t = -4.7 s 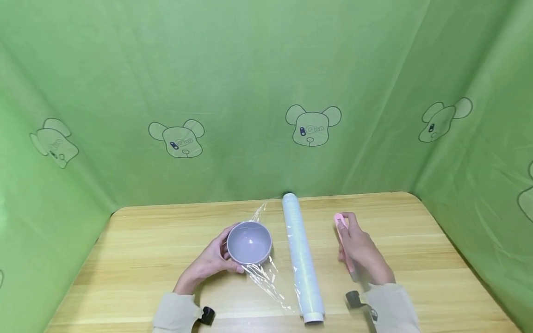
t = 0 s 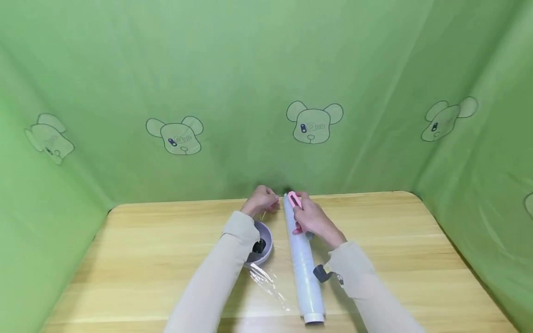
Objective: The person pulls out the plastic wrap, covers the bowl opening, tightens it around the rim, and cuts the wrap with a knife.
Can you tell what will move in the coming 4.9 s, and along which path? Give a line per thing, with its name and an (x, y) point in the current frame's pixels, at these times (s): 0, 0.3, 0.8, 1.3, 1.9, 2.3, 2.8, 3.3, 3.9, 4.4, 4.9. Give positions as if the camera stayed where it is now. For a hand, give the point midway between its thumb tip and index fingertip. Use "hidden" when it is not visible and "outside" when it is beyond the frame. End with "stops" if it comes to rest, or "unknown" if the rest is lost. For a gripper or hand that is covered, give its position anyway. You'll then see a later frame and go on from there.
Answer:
pink utility knife: (298, 208) (299, 208) (297, 206) (295, 203) (297, 204) (304, 210) (307, 209) (302, 202) (301, 204) (307, 214) (313, 218)

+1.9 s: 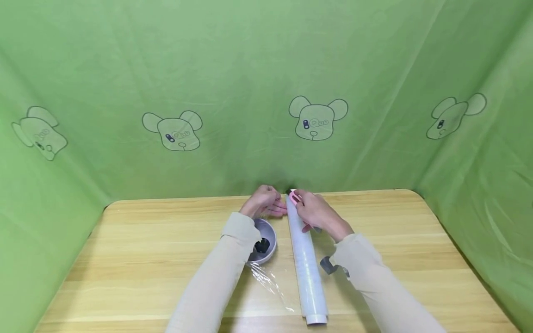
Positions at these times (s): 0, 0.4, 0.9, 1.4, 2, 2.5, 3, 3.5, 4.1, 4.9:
pink utility knife: (298, 202) (305, 208) (308, 207) (303, 200) (302, 202) (309, 212) (315, 216) (308, 210) (307, 209) (313, 213)
right hand: (308, 196) (313, 200) (317, 200) (311, 191) (309, 195) (313, 202) (318, 205) (313, 199) (312, 201) (315, 204)

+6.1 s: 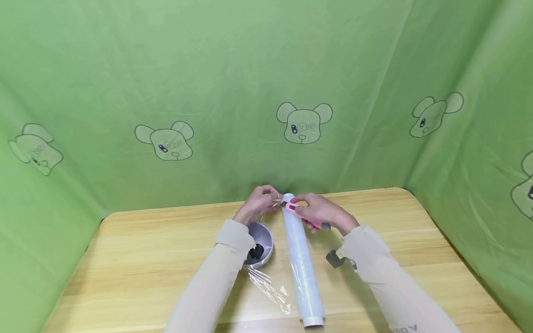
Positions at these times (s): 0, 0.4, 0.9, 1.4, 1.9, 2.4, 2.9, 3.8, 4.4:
pink utility knife: (302, 215) (301, 215) (300, 216) (299, 217) (303, 217) (305, 223) (309, 230) (300, 232) (301, 222)
right hand: (306, 204) (306, 206) (306, 207) (307, 208) (309, 212) (310, 215) (314, 222) (311, 214) (312, 212)

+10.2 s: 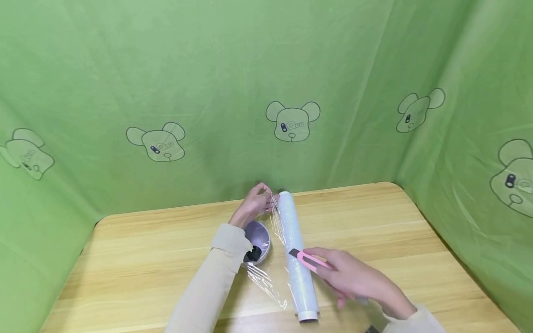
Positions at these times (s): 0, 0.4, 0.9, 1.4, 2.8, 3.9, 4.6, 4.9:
pink utility knife: (318, 265) (315, 242) (305, 249) (307, 262) (312, 256) (311, 269) (320, 287) (325, 294)
left hand: (284, 193) (284, 193) (284, 193) (284, 193) (283, 205) (290, 211) stops
right hand: (317, 257) (318, 234) (309, 241) (311, 254) (314, 249) (310, 263) (318, 279) (324, 284)

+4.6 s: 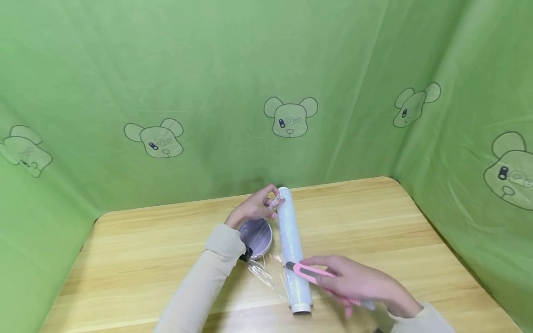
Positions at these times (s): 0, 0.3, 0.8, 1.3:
pink utility knife: (319, 278) (324, 285) (312, 257) (313, 283)
right hand: (317, 271) (323, 276) (311, 250) (311, 277)

